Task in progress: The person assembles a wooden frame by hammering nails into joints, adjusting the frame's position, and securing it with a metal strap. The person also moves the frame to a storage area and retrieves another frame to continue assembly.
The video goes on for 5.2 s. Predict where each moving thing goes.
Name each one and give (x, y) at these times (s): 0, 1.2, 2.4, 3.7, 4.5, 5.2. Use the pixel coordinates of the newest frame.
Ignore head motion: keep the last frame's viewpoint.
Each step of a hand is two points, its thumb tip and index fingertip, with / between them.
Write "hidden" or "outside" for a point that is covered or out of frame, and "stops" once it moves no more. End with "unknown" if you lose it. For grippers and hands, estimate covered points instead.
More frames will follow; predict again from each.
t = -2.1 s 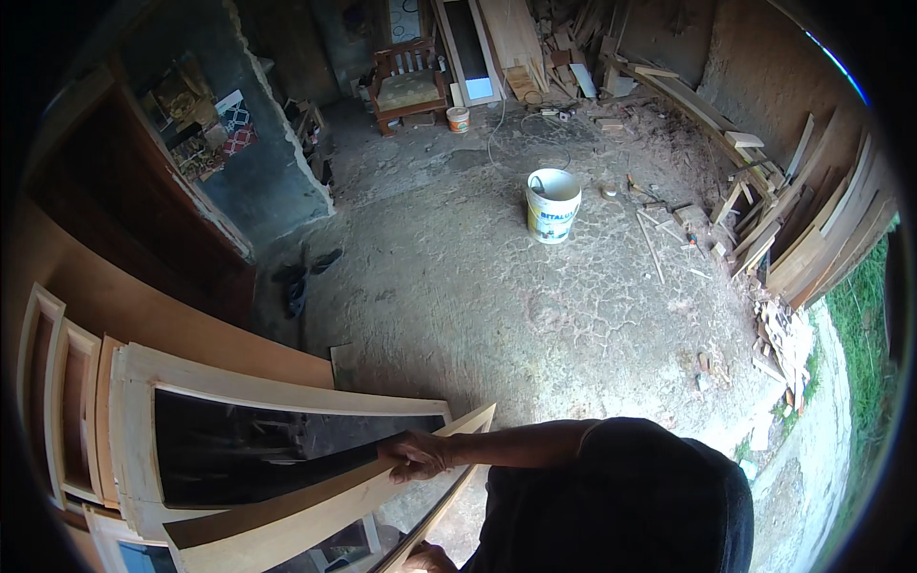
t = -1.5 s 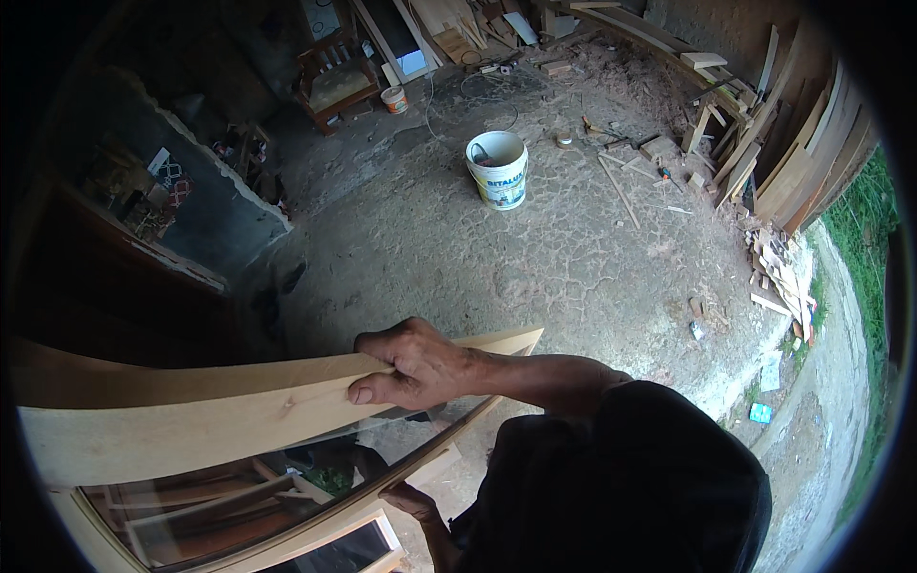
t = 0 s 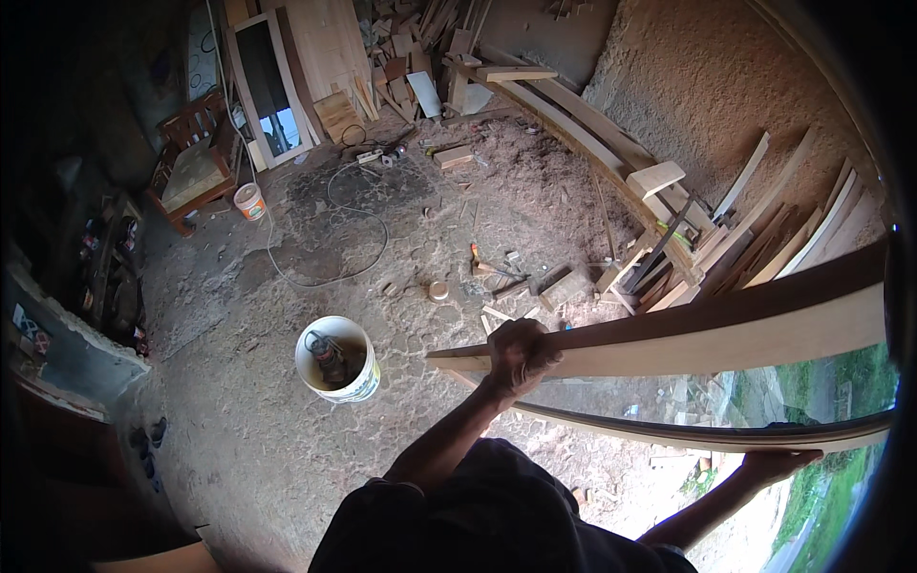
wooden window frame with glass pane: (688, 394) (583, 123) (602, 128) (615, 145) stops
try square with red handle: hidden (634, 139) (634, 139) (638, 143) (649, 125) (654, 175)
left hand: (563, 359)/(540, 351) (542, 77)/(520, 81) (594, 107)/(577, 105) (626, 148)/(628, 145) (634, 130)/(636, 129) (630, 182)/(634, 181)
right hand: (817, 460)/(808, 429) (611, 221)/(599, 212) (598, 160)/(589, 165) (590, 170)/(577, 175) (611, 173)/(602, 179) (641, 184)/(644, 194)

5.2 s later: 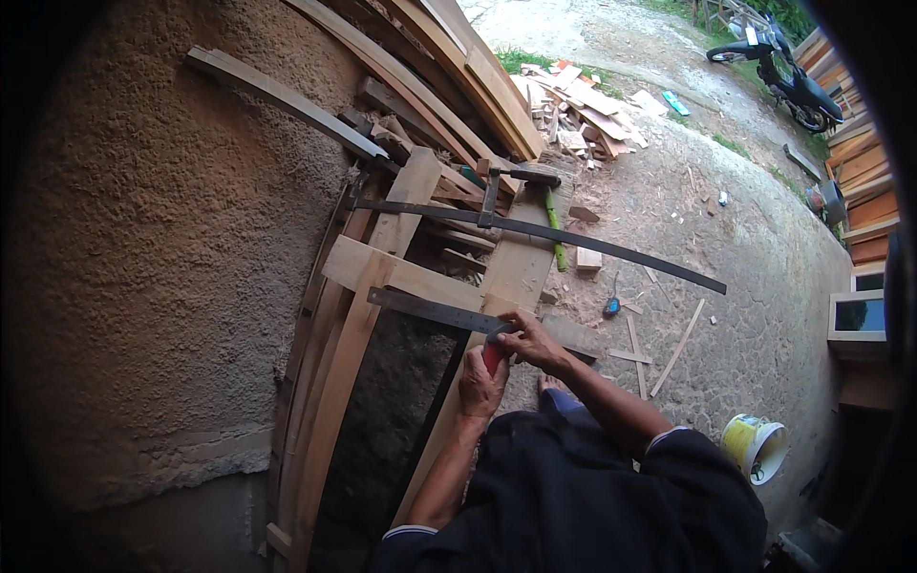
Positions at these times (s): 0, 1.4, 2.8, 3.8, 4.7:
try square with red handle: (461, 318) (474, 298) (483, 302) (490, 304) (491, 308)
hammer with green handle: (553, 219) (553, 219) (553, 219) (670, 275) (711, 274)
long metal bar clamp: (530, 229) (530, 229) (519, 265) (513, 292) (513, 292)
left hand: (509, 359)/(484, 350) (522, 363)/(512, 329) (523, 364)/(513, 327) (518, 366)/(507, 327) (494, 371)/(481, 327)
right hand: (500, 337)/(500, 318) (524, 324)/(514, 311) (536, 271)/(555, 268) (626, 268)/(628, 269) (718, 334)/(717, 335)

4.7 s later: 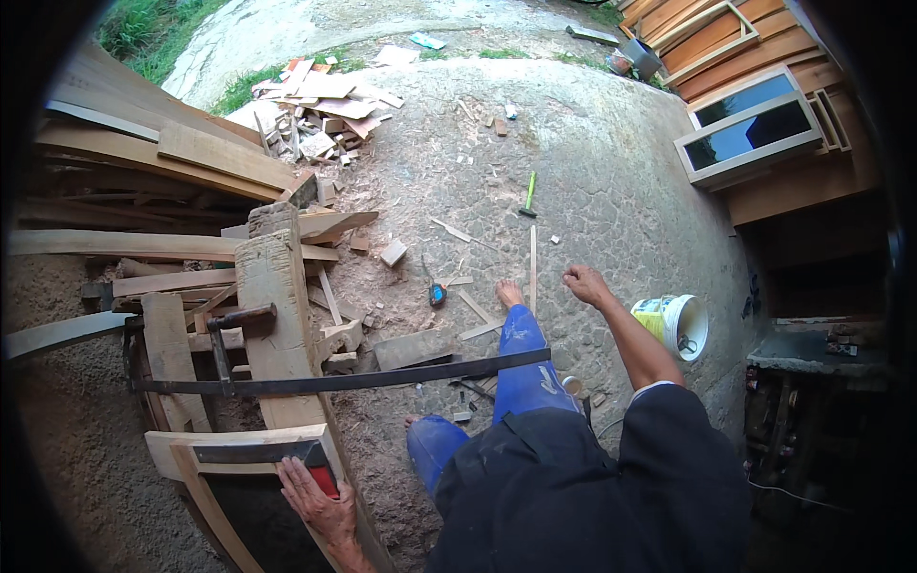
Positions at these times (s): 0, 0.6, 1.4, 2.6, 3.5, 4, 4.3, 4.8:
try square with red handle: (279, 454) (288, 476) (302, 506) (269, 433) stops
hammer with green handle: (530, 196) (530, 196) (512, 239) (366, 425) (260, 391) (253, 422) (236, 415) (196, 405)
left hand: (337, 486)/(293, 461) (312, 532)/(271, 511) (332, 519)/(276, 500) (347, 449)/(294, 435) unknown
right hand: (563, 276)/(564, 275) (535, 237)/(532, 235) (515, 248)/(517, 245) (376, 428)/(363, 399) (289, 398)/(280, 386) (278, 413)/(269, 398) (262, 406)/(252, 395) (216, 402)/(207, 389)

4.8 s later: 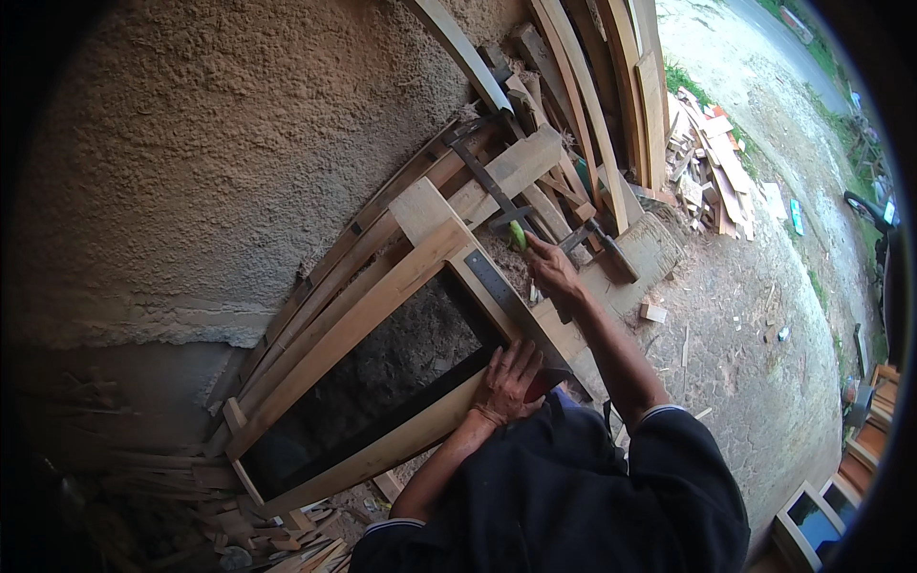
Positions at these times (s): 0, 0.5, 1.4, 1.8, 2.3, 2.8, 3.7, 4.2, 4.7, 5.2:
try square with red handle: (523, 318) (522, 318) (523, 323) (523, 325) (526, 323) (498, 303) (342, 295) (339, 287) (330, 291) (329, 293)
hammer with green handle: (519, 236) (508, 246) (561, 317) (596, 302) (651, 276) (652, 275) (650, 287) stops
long metal bar clamp: (539, 246) (539, 246) (539, 246) (539, 246) (539, 246) (539, 246) (539, 246) (579, 304) (582, 300) (580, 293)
right hand: (526, 253)/(524, 234) (524, 255)/(518, 237) (572, 335)/(569, 317) (593, 322)/(601, 298) (642, 276)/(656, 257) (648, 292)/(668, 269) (616, 351)/(633, 326) (579, 364)/(601, 342) (569, 393)/(584, 381) (608, 373)/(622, 366)

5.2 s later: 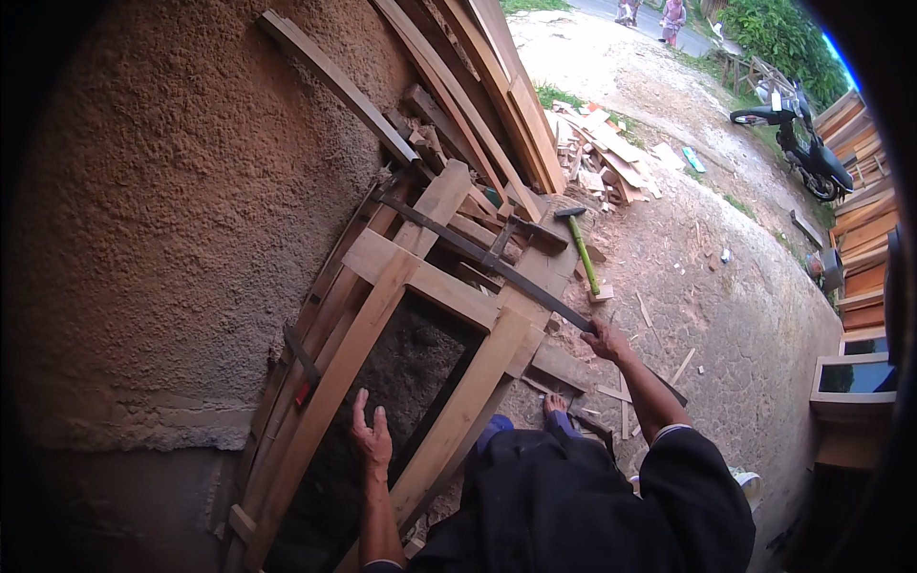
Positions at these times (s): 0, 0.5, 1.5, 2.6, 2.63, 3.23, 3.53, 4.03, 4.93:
long metal bar clamp: (527, 286) (537, 295) (534, 293) (485, 396) (484, 395) (493, 401) (491, 401) (493, 392) (497, 399)
left hand: (381, 409)/(364, 390) (526, 366)/(494, 326) (542, 348)/(514, 329) (501, 402)/(512, 396) (502, 402)/(513, 396) (509, 397)/(521, 402) (504, 396)/(518, 404) (510, 388)/(521, 392) (504, 389)/(522, 407)
right hand: (582, 338)/(591, 329) (581, 337)/(589, 339) (591, 346)/(604, 351) (613, 497)/(622, 487) (613, 496)/(623, 486) (604, 485)/(611, 475) (603, 485)/(612, 475) (612, 474)/(622, 465) (620, 456)/(621, 440)

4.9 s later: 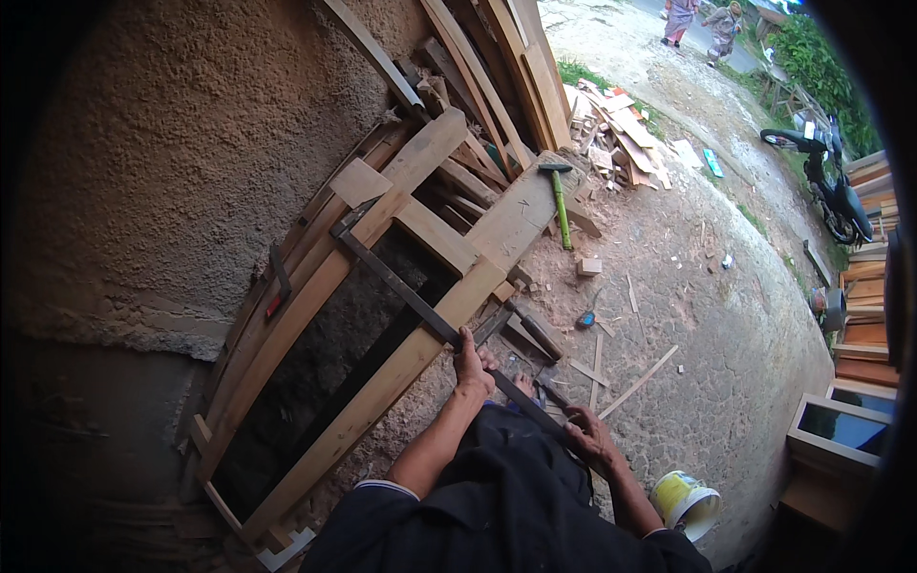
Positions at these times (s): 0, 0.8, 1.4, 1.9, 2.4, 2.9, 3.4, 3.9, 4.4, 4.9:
long metal bar clamp: (453, 338) (449, 338) (448, 339) (470, 357) (468, 355) (467, 357) (457, 344) (447, 335) (470, 359) (470, 359)
left hand: (459, 327)/(474, 350) (452, 328)/(471, 356) (453, 328)/(473, 354) (522, 312)/(504, 299) (525, 310)/(503, 303) (522, 305)/(504, 304) (531, 306)/(515, 306) (516, 267)/(513, 257) (386, 188)/(375, 180) (379, 187)/(369, 180)
right hand: (567, 424)/(573, 409) (556, 343)/(551, 349) (551, 344)/(549, 355) (541, 344)/(541, 356) (533, 352)/(546, 353) (516, 346)/(530, 341) (526, 345)/(541, 341) (527, 342)/(538, 331) (545, 325)/(558, 315) (711, 221)/(703, 227)

